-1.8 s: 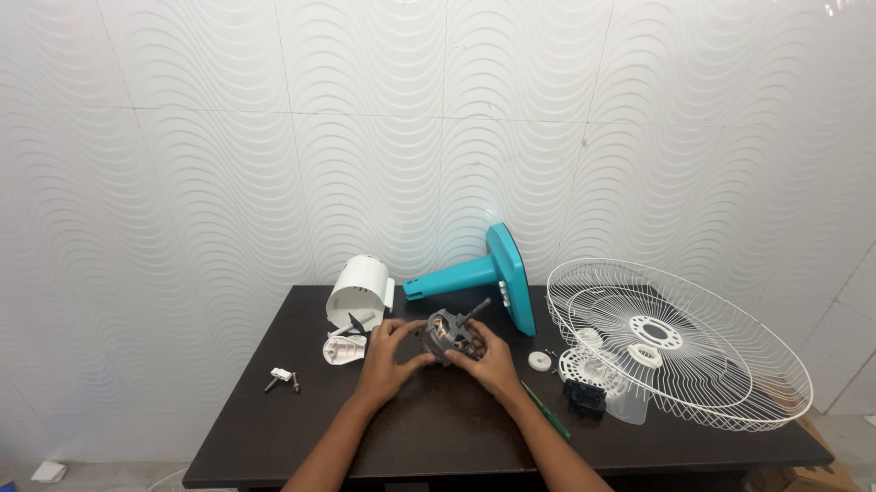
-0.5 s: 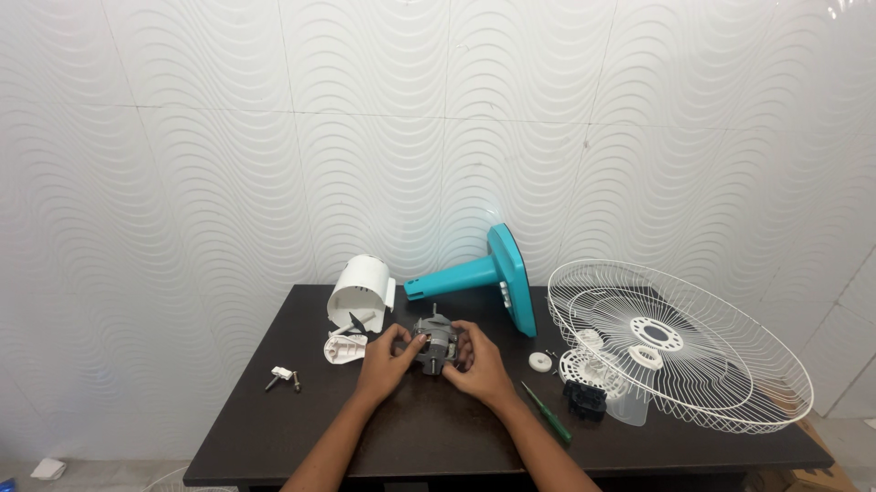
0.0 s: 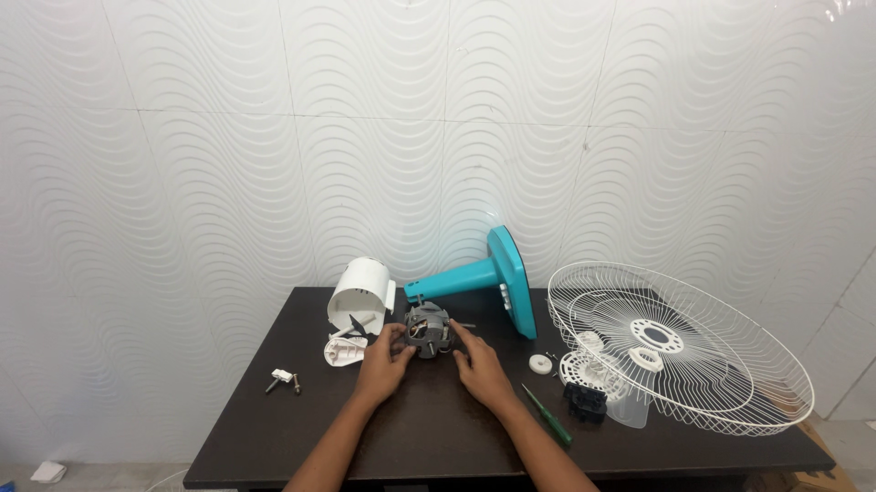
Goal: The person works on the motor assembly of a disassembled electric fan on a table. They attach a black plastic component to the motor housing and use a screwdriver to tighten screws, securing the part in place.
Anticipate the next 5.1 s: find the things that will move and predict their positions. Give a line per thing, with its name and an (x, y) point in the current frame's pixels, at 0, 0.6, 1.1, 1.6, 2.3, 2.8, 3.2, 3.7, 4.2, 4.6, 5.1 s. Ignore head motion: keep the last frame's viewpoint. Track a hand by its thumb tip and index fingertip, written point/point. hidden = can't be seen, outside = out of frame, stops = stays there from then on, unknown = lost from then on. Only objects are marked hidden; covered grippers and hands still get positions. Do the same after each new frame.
black plastic gearbox housing: (584, 400) (584, 400) hidden hidden (528, 388) stops
round white plastic gear: (541, 364) (541, 364) (541, 364) (541, 364) (541, 364) (528, 360) (502, 361) (488, 363) (447, 356) (434, 356) (439, 357)
right hand: (456, 355)/(454, 321) (472, 353)/(471, 343) (559, 396)/(552, 355) (566, 412)/(554, 371) (535, 360)/(538, 343) (525, 362)/(536, 358) (500, 368)/(511, 358) (486, 377)/(491, 355) (440, 367)/(447, 344) (424, 363)/(438, 344) (428, 366)/(442, 343)

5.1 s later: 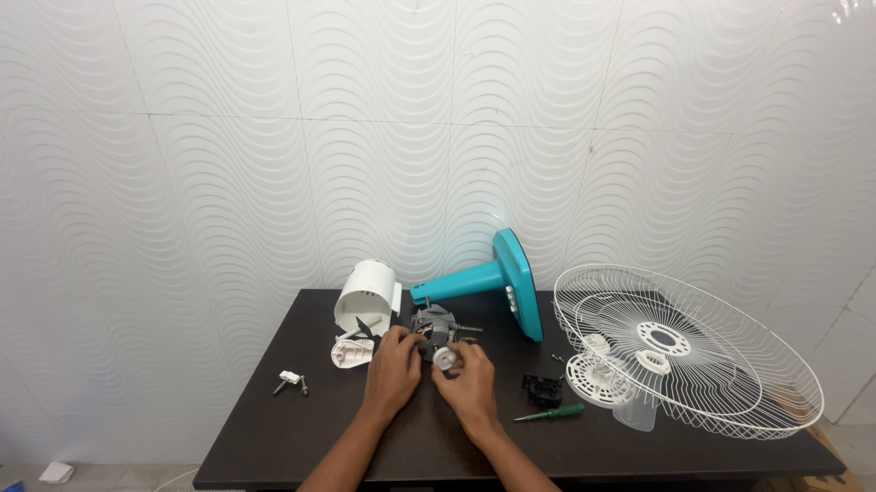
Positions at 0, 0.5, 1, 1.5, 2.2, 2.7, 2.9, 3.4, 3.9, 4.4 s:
black plastic gearbox housing: (542, 391) (542, 391) (542, 391) (542, 391) (542, 391) (542, 391) (542, 391) (496, 353) (448, 339) (447, 351)
round white plastic gear: (445, 358) (442, 355) (441, 350) (441, 351) (461, 370) (476, 379) stops
left hand: (416, 350)/(421, 339) (419, 350)/(424, 341) (431, 358)/(425, 344) (433, 351)/(424, 344) (426, 343)/(423, 341) (425, 343)/(424, 340) (424, 343)/(423, 340) (423, 343)/(422, 342) (424, 342)/(424, 333) (434, 356)/(440, 327)
right hand: (434, 367)/(448, 344) (433, 362)/(449, 343) (436, 358)/(451, 342) (432, 360)/(449, 340) (445, 373)/(462, 356) (484, 382)/(500, 351) (524, 402)/(533, 354) (486, 374)/(493, 341) (450, 357)/(463, 334) (440, 369)/(457, 334)

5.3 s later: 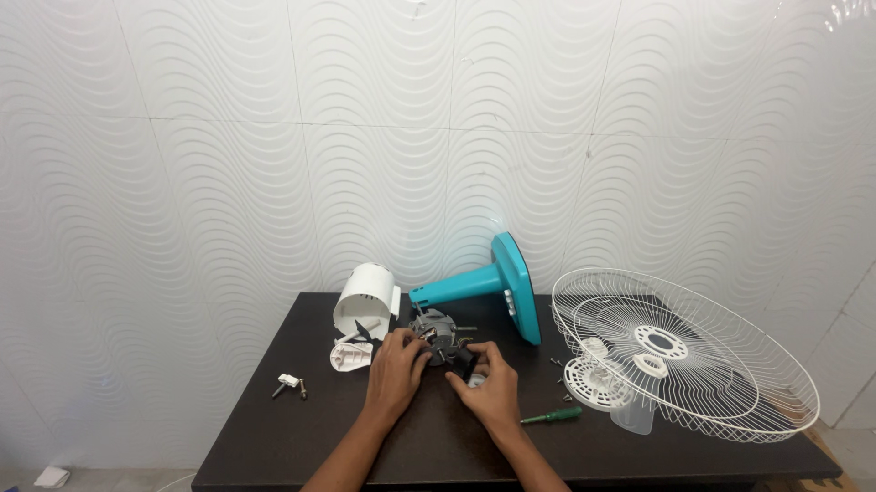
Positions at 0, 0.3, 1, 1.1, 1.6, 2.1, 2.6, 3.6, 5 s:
black plastic gearbox housing: (464, 362) (462, 361) (459, 364) (458, 364) (450, 358) (444, 357) (447, 368) (451, 373) (457, 358)
left hand: (429, 355)/(424, 346) (431, 356)/(427, 347) (431, 356)/(427, 346) (431, 356)/(427, 346) (429, 356)/(429, 347) (422, 359)/(426, 346) (425, 359)/(431, 344) (439, 381)/(440, 367) (441, 372)/(441, 352)
right hand: (448, 376)/(469, 351) (447, 376)/(467, 350) (451, 382)/(459, 347) (452, 382)/(461, 352) (455, 376)/(460, 356) (451, 374)/(458, 352) (462, 380)/(470, 374) (456, 381)/(463, 368) (468, 370)/(467, 359)

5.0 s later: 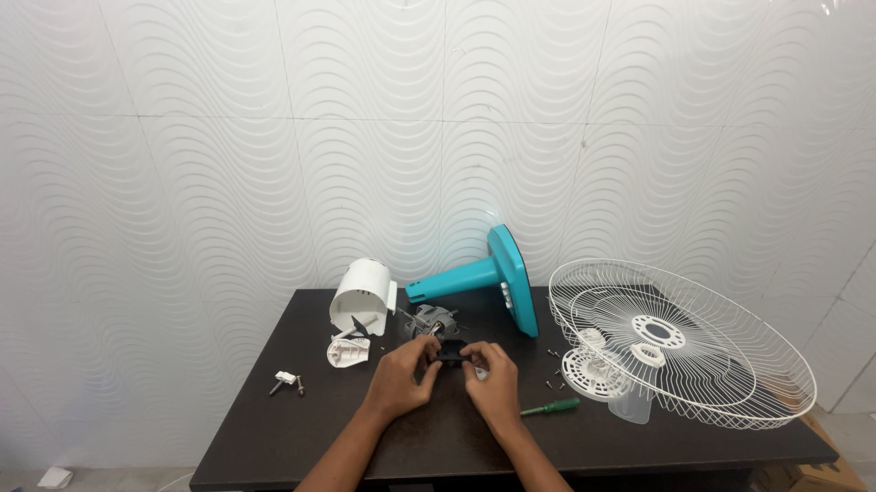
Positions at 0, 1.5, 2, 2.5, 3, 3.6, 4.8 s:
black plastic gearbox housing: (452, 353) (458, 362) (466, 367) (462, 371) (460, 370) (467, 353) (445, 349)
left hand: (437, 367)/(436, 347) (428, 353)/(424, 334) stops
right hand: (464, 364)/(463, 353) (451, 379)/(468, 352) (453, 379)/(476, 365) (452, 386)/(474, 369) (452, 383)/(472, 366) (454, 365)/(476, 348) (442, 365)/(456, 344)

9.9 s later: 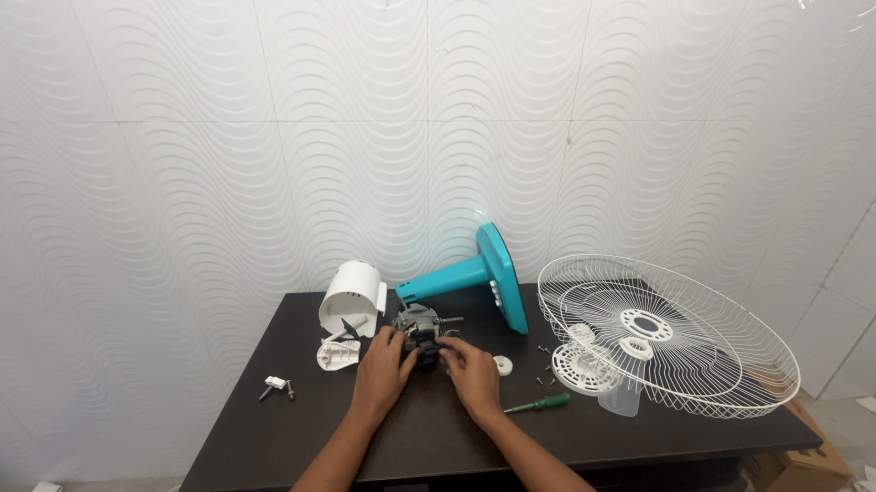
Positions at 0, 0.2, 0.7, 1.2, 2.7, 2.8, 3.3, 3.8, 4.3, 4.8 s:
left hand: (416, 352)/(403, 339) (417, 351)/(405, 339) (417, 349)/(404, 341) (415, 345)/(402, 344) (407, 341)/(399, 340) stops
right hand: (442, 353)/(439, 340) (441, 350)/(438, 338) (441, 350)/(439, 339) (441, 352)/(438, 339) (448, 357)/(451, 327) (444, 361)/(450, 323) (428, 371)/(439, 319) stops

